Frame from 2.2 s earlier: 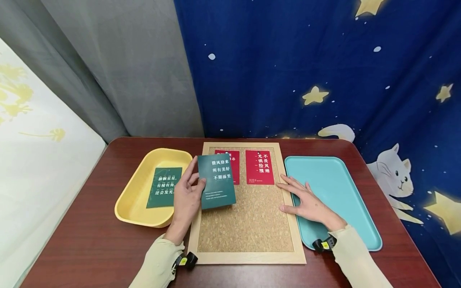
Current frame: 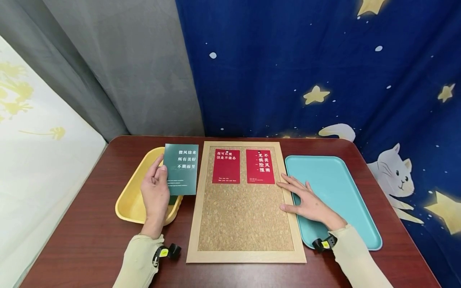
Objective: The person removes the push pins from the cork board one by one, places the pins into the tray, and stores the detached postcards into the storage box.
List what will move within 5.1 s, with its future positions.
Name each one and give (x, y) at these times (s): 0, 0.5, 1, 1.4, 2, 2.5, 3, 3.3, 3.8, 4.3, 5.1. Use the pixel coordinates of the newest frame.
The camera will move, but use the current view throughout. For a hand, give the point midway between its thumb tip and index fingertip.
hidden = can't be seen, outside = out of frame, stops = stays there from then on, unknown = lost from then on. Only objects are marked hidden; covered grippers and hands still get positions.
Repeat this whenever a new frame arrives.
green postcard with white text: (181, 170) (174, 171) (167, 171) (163, 173) (164, 174) (168, 179) (167, 181) (167, 183) stops
left hand: (159, 160) (152, 162) (150, 163) (145, 164) (143, 165) (147, 167) (147, 172) (147, 173) (150, 174) (155, 171) (188, 170)

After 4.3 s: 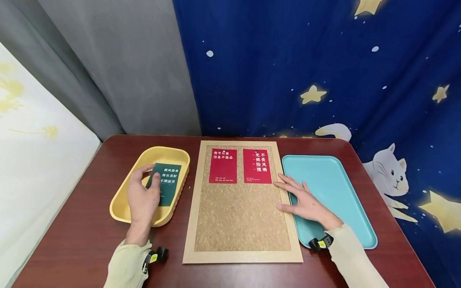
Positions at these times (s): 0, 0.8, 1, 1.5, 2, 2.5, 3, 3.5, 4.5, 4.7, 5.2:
left hand: (151, 171) (185, 170) (193, 172) (204, 177) (208, 180) (210, 180) (212, 175) unknown
right hand: (272, 195) (271, 194) (271, 194) (271, 193) (268, 189) (262, 182) (258, 180) (256, 179) (250, 178) (249, 177) (248, 171)

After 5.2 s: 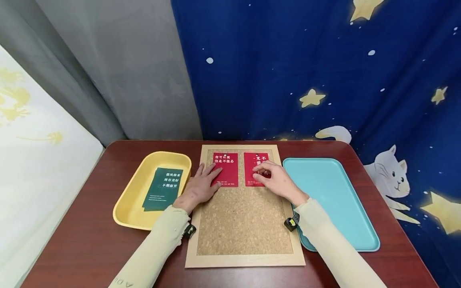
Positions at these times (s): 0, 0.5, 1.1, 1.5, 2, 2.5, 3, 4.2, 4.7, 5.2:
right hand: (249, 174) (245, 170) (240, 169) (237, 167) (234, 166) (231, 165) (229, 163) (225, 160) (223, 158) (222, 158)

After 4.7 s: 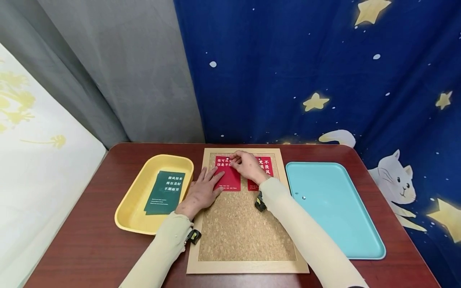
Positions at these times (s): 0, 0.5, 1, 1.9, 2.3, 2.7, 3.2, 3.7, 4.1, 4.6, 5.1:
small metal push pin: (227, 158) (227, 158) (227, 158) (228, 159) (228, 159) (227, 159) (228, 161) (228, 158) (233, 156) (239, 158) (247, 158)
right hand: (225, 161) (224, 161) (223, 161) (223, 161) (223, 160) (223, 160) (223, 162) (223, 158) (229, 157) (234, 158) (242, 157)

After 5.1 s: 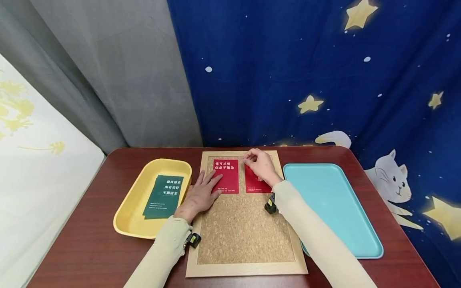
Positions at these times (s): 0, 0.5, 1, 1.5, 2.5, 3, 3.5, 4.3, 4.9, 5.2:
small metal push pin: (244, 160) (252, 161) (259, 162) (266, 161) (279, 163) (284, 166) (288, 168) (291, 173) (290, 176) (289, 179)
right hand: (240, 160) (248, 160) (255, 161) (262, 160) (275, 162) (281, 164) (284, 168) (287, 173) stops

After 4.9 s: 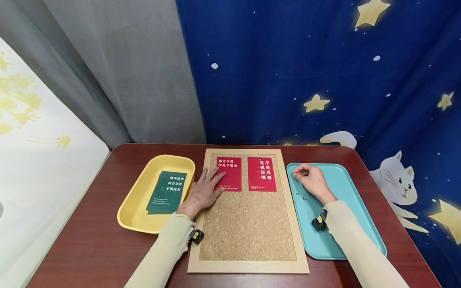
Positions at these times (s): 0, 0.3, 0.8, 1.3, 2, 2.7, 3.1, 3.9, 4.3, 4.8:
left hand: (220, 181) (220, 181) (220, 181) (220, 181) (219, 181) (220, 181) (220, 181) (218, 174) (216, 171) (214, 167)
right hand: (290, 174) (291, 174) (290, 173) (280, 176) (272, 183) unknown

